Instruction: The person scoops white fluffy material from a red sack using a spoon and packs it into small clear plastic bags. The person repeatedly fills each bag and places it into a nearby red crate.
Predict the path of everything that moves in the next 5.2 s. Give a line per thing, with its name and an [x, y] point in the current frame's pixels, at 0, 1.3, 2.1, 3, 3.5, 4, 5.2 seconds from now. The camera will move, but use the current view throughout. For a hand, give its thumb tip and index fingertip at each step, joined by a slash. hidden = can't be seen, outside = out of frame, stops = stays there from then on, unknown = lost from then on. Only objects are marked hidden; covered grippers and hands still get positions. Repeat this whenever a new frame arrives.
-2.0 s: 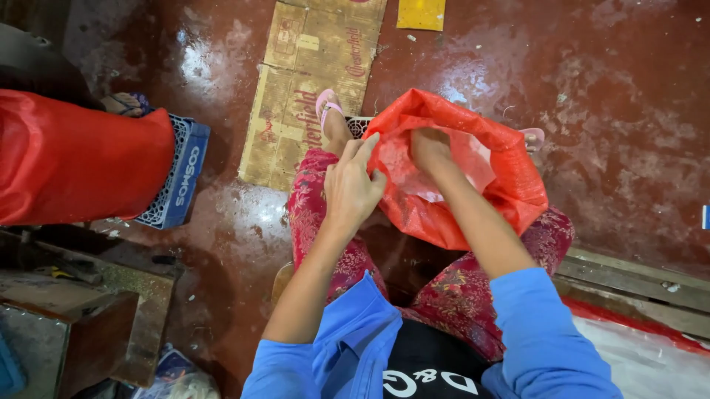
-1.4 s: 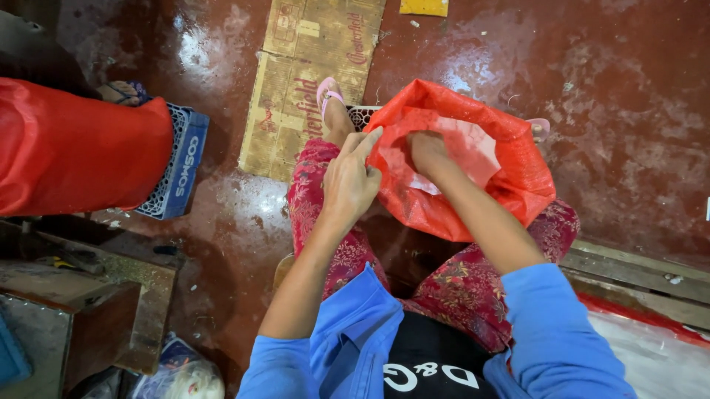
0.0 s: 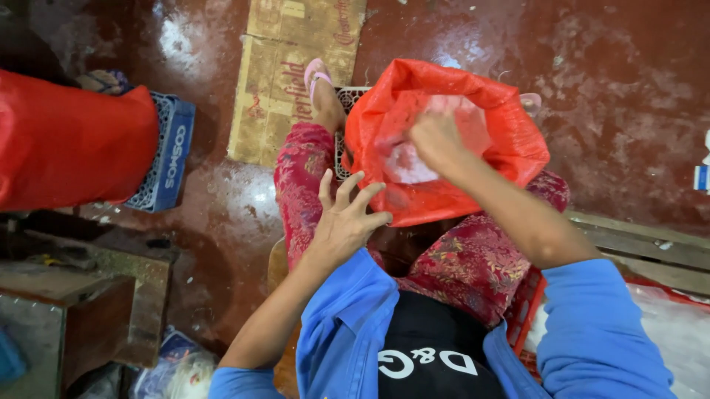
left hand: [387, 214]/[383, 217] [515, 224]/[519, 206] [532, 262]/[534, 236] [511, 264]/[522, 250] [517, 121]/[563, 107] [562, 84]/[555, 93] [458, 231]/[470, 204]
right hand: [419, 136]/[415, 137] [481, 139]/[479, 140] [468, 152]/[472, 163] [476, 160]/[479, 161] [486, 177]/[487, 167] [484, 135]/[493, 130] [473, 127]/[474, 128]

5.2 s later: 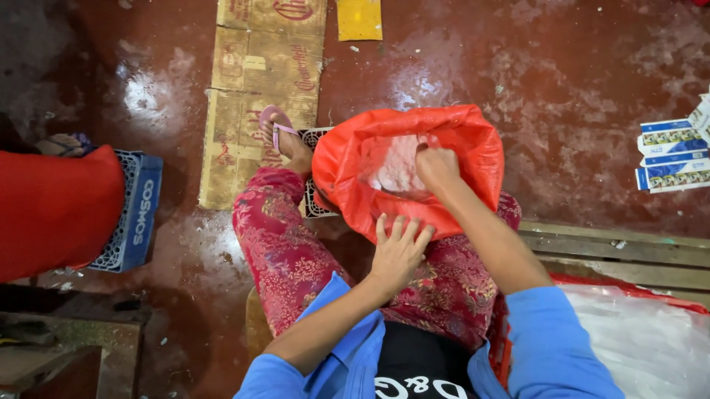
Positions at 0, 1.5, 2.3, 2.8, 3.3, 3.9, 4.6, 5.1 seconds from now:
red woven sack with white fluffy material: [407, 172] [402, 177] [398, 183] [398, 183] [395, 185] [394, 185] [395, 184] [395, 192]
metal spoon: [423, 144] hidden hidden hidden hidden hidden hidden [414, 182]
left hand: [423, 255]/[429, 229] [421, 259]/[430, 254] [414, 275]/[424, 262] [414, 271]/[421, 265] [403, 272]/[412, 274] [401, 273]/[411, 276] [409, 275]/[415, 269] [398, 251]/[418, 221]
right hand: [425, 156]/[427, 157] [449, 154]/[450, 159] [433, 186]/[434, 189] [427, 194]/[427, 198] [401, 211]/[407, 210] [392, 201]/[391, 201] [426, 174]/[425, 175] [426, 177]/[424, 173]

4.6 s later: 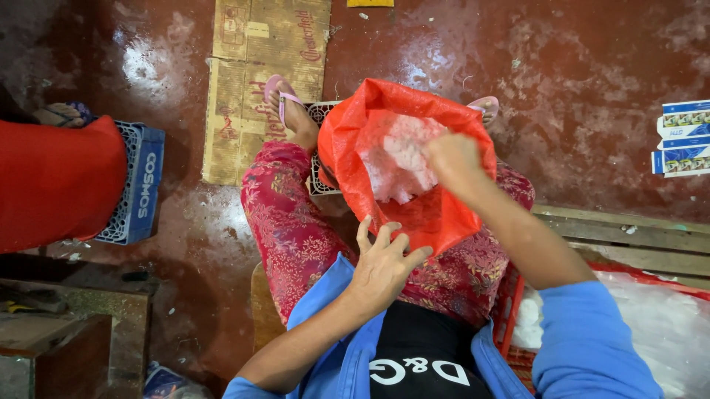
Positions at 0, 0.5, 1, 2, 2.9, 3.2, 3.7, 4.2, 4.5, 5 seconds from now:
red woven sack with white fluffy material: [407, 163] [408, 171] [429, 174] [437, 146] [419, 156] [410, 160] [426, 155] [423, 153] [421, 150] [415, 159]
left hand: [420, 257]/[426, 251] [409, 233]/[432, 202] [392, 134]/[406, 84] [402, 82]/[378, 24] [361, 181]/[319, 156] [373, 202]/[337, 178] [356, 203]/[320, 178] [366, 212]/[343, 201] [335, 214]/[325, 204] [348, 218]/[336, 208]
right hand: [438, 153]/[437, 154] [440, 156]/[438, 152] [498, 168]/[506, 155] [519, 153]/[539, 128] [491, 209]/[492, 220] [473, 209]/[476, 214] [500, 208]/[504, 217] [416, 229]/[428, 207] [416, 202]/[421, 202] [398, 251]/[405, 243]

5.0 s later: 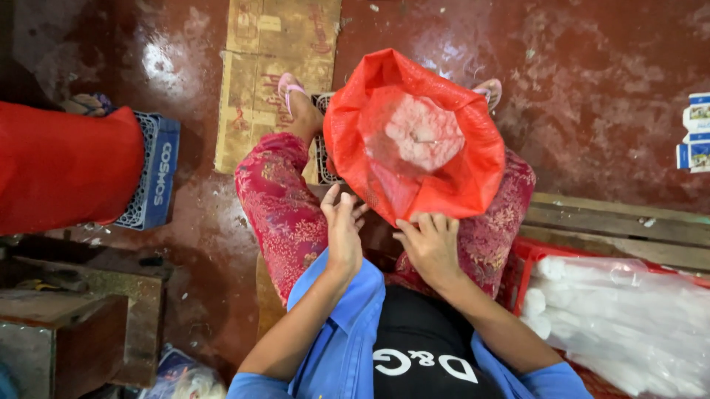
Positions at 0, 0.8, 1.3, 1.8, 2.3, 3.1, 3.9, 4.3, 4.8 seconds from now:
red woven sack with white fluffy material: [414, 137] [412, 146] [407, 144] [407, 146] [405, 150] stops
metal spoon: [423, 140] [420, 143] [417, 138] [420, 180] [407, 186] hidden [373, 148] [383, 151] [369, 149]
left hand: [345, 195]/[336, 187] [391, 230]/[367, 208] [383, 228]/[357, 205] [387, 234]/[359, 214] [385, 237]/[359, 218] [311, 164]/[319, 150] [351, 168]/[346, 152] [333, 166]/[332, 151] [336, 162]/[343, 155]
right hand: [395, 230]/[403, 222] [427, 157]/[426, 152] [436, 141]/[435, 143] [440, 182]/[440, 178] [425, 190]/[424, 186] [389, 154]/[390, 151] [382, 149]/[378, 150] [405, 158]/[403, 150] [378, 147]/[377, 149]

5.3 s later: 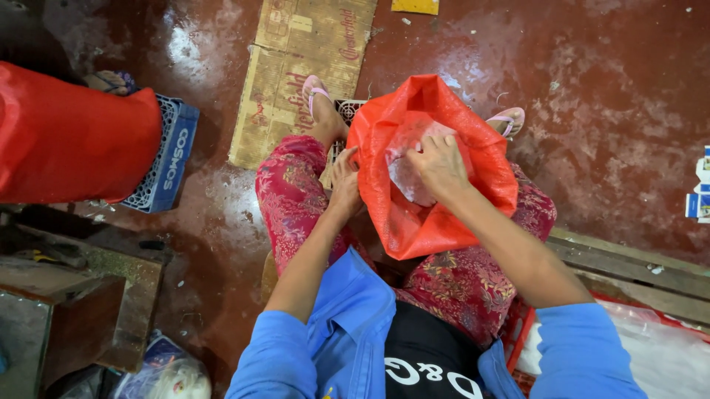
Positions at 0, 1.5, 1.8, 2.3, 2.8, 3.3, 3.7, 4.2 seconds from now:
metal spoon: [404, 154] [405, 147] [413, 162] [423, 157] [434, 171] [422, 167] [411, 165] [398, 161]
left hand: [373, 171]/[375, 156] [370, 176]/[380, 157] [373, 173]/[384, 156] [352, 165]/[351, 140] [372, 194]/[389, 174] [348, 175]/[367, 158] [365, 193]/[362, 144] [359, 197]/[365, 142]
right hand: [416, 153]/[415, 156] [418, 147]/[422, 154] [425, 158]/[430, 164] [444, 158]/[451, 167] [462, 173]/[469, 180] [426, 191]/[422, 190] [424, 202]/[414, 196] [422, 186]/[412, 175]

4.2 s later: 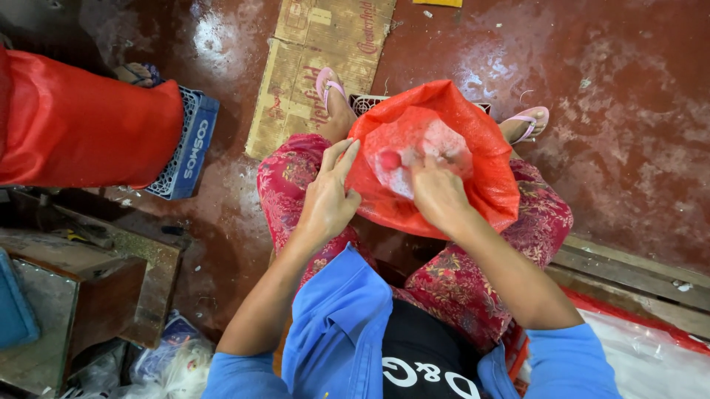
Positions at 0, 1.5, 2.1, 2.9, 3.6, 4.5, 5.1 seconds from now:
red woven sack with white fluffy material: [432, 158] [418, 157] [422, 157] [428, 156] [426, 162] [431, 157] [458, 150]
metal spoon: [399, 162] [384, 170] [376, 159] [461, 148] [425, 166] [455, 157] [455, 157]
left hand: [352, 198]/[361, 143] [340, 200]/[346, 142] [340, 201]/[348, 141] [368, 180]/[376, 117] [355, 199]/[364, 140] [380, 139]/[364, 101] [383, 174]/[339, 127]
right hand: [422, 188]/[414, 177] [399, 193]/[394, 185] [408, 189]/[401, 181] [486, 170]/[481, 167] [454, 183]/[448, 180] [495, 175]/[516, 169] [543, 161]/[580, 147]

